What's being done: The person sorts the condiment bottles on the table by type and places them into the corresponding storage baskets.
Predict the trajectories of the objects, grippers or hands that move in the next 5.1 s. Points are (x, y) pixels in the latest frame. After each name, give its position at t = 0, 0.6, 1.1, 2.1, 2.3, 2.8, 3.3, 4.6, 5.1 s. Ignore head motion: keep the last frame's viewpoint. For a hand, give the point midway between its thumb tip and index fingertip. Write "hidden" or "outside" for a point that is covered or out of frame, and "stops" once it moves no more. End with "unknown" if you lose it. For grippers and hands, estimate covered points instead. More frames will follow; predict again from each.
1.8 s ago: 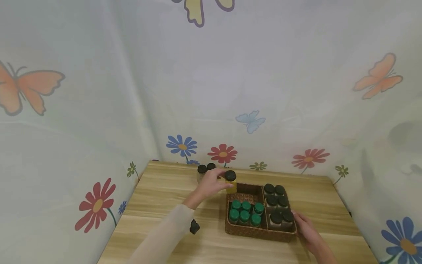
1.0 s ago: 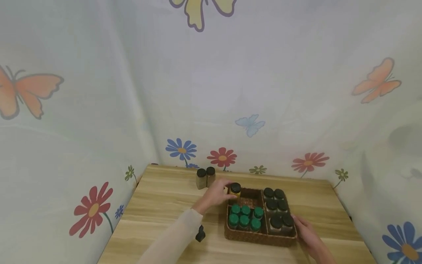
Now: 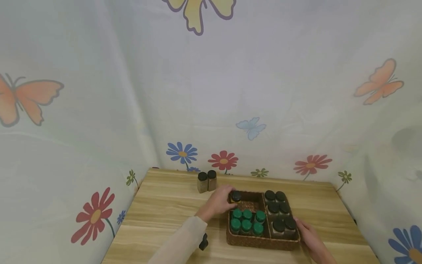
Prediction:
left hand: (232, 196) (233, 195) (232, 195) (212, 183) (202, 178) (187, 175) (195, 178) (199, 178) (199, 181)

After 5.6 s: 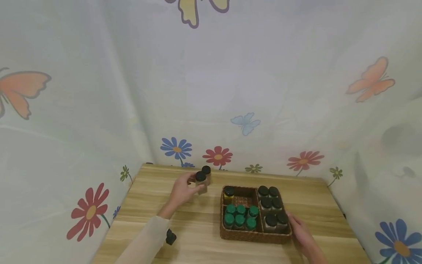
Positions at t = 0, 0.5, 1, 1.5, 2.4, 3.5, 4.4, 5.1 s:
black-capped bottle of beige spice: (201, 182) (209, 184) (223, 184) (235, 185) (244, 189) (242, 195) stops
left hand: (199, 179) (205, 180) (218, 179) (231, 179) (239, 184) (237, 191) stops

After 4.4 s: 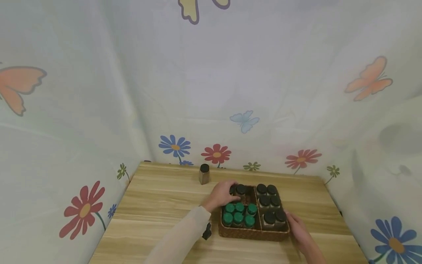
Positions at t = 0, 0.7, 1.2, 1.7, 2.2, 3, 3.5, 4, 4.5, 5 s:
black-capped bottle of brown spice: (204, 174) (204, 174) (204, 174) (204, 174) (204, 174) (205, 174) (205, 175) (205, 175) (223, 171) (239, 175)
left hand: (235, 190) (234, 190) (235, 190) (227, 179) (211, 167) (201, 168) (203, 169) (204, 168) (219, 164) (236, 170)

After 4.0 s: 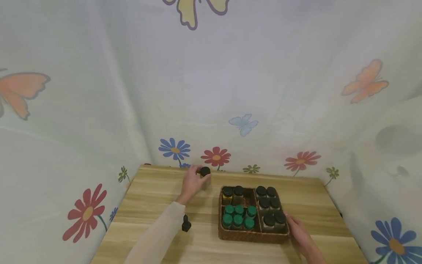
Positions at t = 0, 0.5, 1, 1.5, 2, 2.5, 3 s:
black-capped bottle of brown spice: (205, 177) (222, 173) (238, 177) (250, 183) (251, 188) (249, 190) hidden
left hand: (203, 171) (219, 167) (235, 172) (247, 177) (249, 183) (247, 184) unknown

